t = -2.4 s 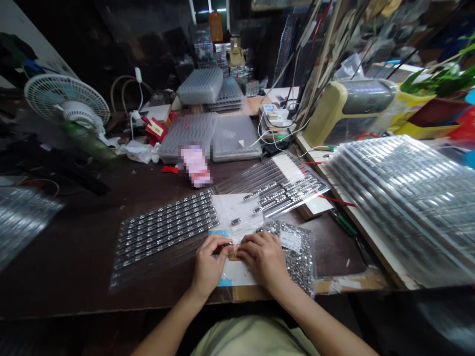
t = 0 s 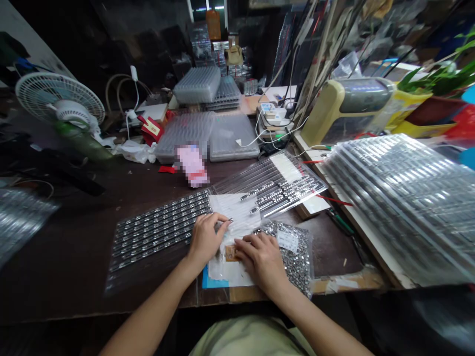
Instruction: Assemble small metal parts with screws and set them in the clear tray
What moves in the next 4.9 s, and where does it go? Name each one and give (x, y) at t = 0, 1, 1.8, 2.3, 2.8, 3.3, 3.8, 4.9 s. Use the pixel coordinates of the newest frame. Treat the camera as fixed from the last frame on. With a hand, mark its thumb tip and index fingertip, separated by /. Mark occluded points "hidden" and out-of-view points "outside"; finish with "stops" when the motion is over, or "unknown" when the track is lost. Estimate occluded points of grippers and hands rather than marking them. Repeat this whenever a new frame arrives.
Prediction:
small silver metal part: (228, 221) (231, 253) (224, 248) (224, 248) (225, 248) (222, 244) (241, 252) (195, 242)
left hand: (227, 222)/(229, 221) (236, 253)/(239, 248) (228, 246)/(230, 244) (229, 247)/(231, 244) (229, 247)/(231, 244) (228, 243)/(231, 241) (245, 252)/(248, 249) (203, 237)/(204, 233)
right hand: (240, 247)/(238, 241) (256, 241)/(254, 246) (248, 244)/(245, 244) (238, 249)/(239, 251) (234, 251)/(231, 250) (255, 248)/(256, 249) (260, 244)/(256, 244) (244, 248)/(243, 240)

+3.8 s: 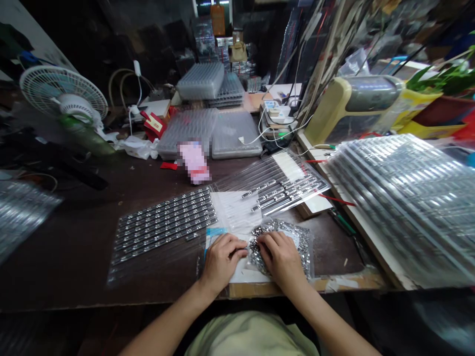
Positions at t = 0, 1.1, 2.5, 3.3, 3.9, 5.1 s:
small silver metal part: (242, 249) (196, 238) (189, 236) (189, 236) (189, 236) hidden
small silver metal part: (255, 208) (255, 208) (232, 248) (223, 243) (225, 241) (202, 232)
left hand: (246, 249)/(249, 246) (204, 234)/(205, 230) (233, 249)/(236, 244) (228, 242)/(231, 240) (232, 241)/(234, 239) (209, 229)/(210, 227)
right hand: (261, 242)/(257, 241) (244, 245)/(243, 237) (256, 243)/(252, 242) (236, 248)/(235, 247) (245, 235)/(248, 240) (236, 248)/(235, 248)

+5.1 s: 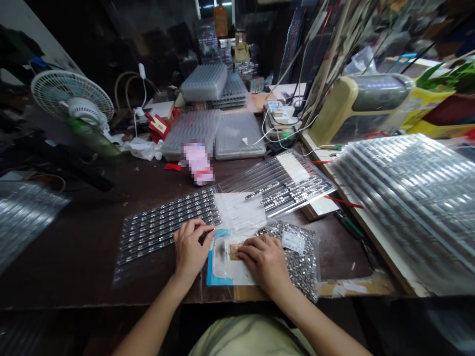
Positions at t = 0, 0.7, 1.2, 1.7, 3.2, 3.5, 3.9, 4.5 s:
small silver metal part: (250, 196) (249, 195) (228, 238) (234, 248) (230, 246) (241, 246) (247, 251) (211, 233)
left hand: (212, 231)/(214, 228) (247, 198)/(246, 197) (232, 236)/(236, 233) (238, 252)/(240, 247) (236, 245)/(237, 242) (245, 247)/(247, 244) (250, 251)/(253, 248) (219, 231)/(219, 228)
right hand: (240, 250)/(239, 251) (252, 248)/(253, 243) (255, 247)/(256, 248) (260, 244)/(257, 245) (257, 246)/(257, 247) (258, 243)/(259, 247) (262, 243)/(260, 245) (251, 249)/(250, 251)

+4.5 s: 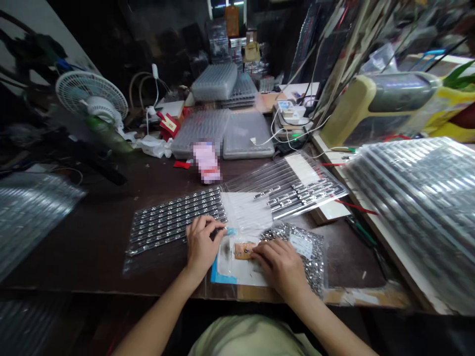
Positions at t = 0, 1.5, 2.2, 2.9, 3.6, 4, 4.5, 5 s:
small silver metal part: (260, 195) (260, 195) (260, 195) (222, 224) (242, 251) (242, 251) (234, 244) (245, 246)
left hand: (224, 229)/(225, 226) (140, 240)/(146, 235) (200, 233)/(204, 232) (223, 223)/(227, 218) (243, 252)/(248, 247) (243, 249)/(248, 247) (237, 244)/(241, 241) (247, 247)/(251, 243)
right hand: (256, 250)/(255, 252) (244, 251)/(239, 248) (244, 252)/(239, 249) (260, 245)/(259, 246) (267, 246)/(262, 248) (260, 247)/(258, 249) (253, 246)/(251, 243) (264, 242)/(265, 248)

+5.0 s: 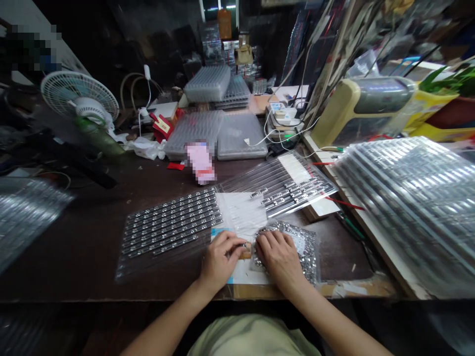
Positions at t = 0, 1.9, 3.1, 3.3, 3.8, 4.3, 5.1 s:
small silver metal part: hidden hidden (236, 248) (239, 249) (232, 244) (229, 242) (248, 250)
left hand: (242, 245)/(246, 242) (188, 232)/(190, 229) (238, 248)/(241, 246) (240, 250)/(244, 247) (235, 245)/(238, 244) (233, 243)/(236, 241) (249, 251)/(254, 248)
right hand: (259, 241)/(260, 246) (259, 242)/(261, 242) (262, 242)/(258, 239) (263, 242)/(257, 237) (243, 248)/(245, 249) (250, 244)/(248, 240) (260, 243)/(256, 243)

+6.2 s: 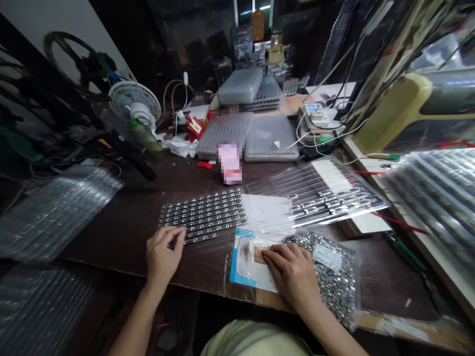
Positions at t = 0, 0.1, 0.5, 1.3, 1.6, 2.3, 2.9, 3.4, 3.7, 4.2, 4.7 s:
small silver metal part: hidden hidden hidden (251, 233) (258, 250) (265, 255) (257, 245) (268, 249) (273, 257) (255, 242) (216, 235)
left hand: (186, 230)/(188, 227) (209, 237)/(211, 234) (249, 223)/(248, 220) (258, 235)/(255, 231) (261, 253)/(263, 251) (267, 256)/(270, 254) (260, 247)/(263, 245) (271, 251)/(274, 249) (277, 258)/(282, 256) (260, 241)/(262, 240) (222, 232)/(224, 229)
right hand: (267, 254)/(262, 252) (268, 256)/(264, 251) (281, 254)/(287, 256) (288, 252)/(289, 254) (287, 253)/(288, 256) (287, 253)/(285, 255) (271, 255)/(267, 246) (288, 250)/(288, 255) (292, 250)/(289, 252) (278, 253)/(280, 256) (268, 255)/(265, 255)

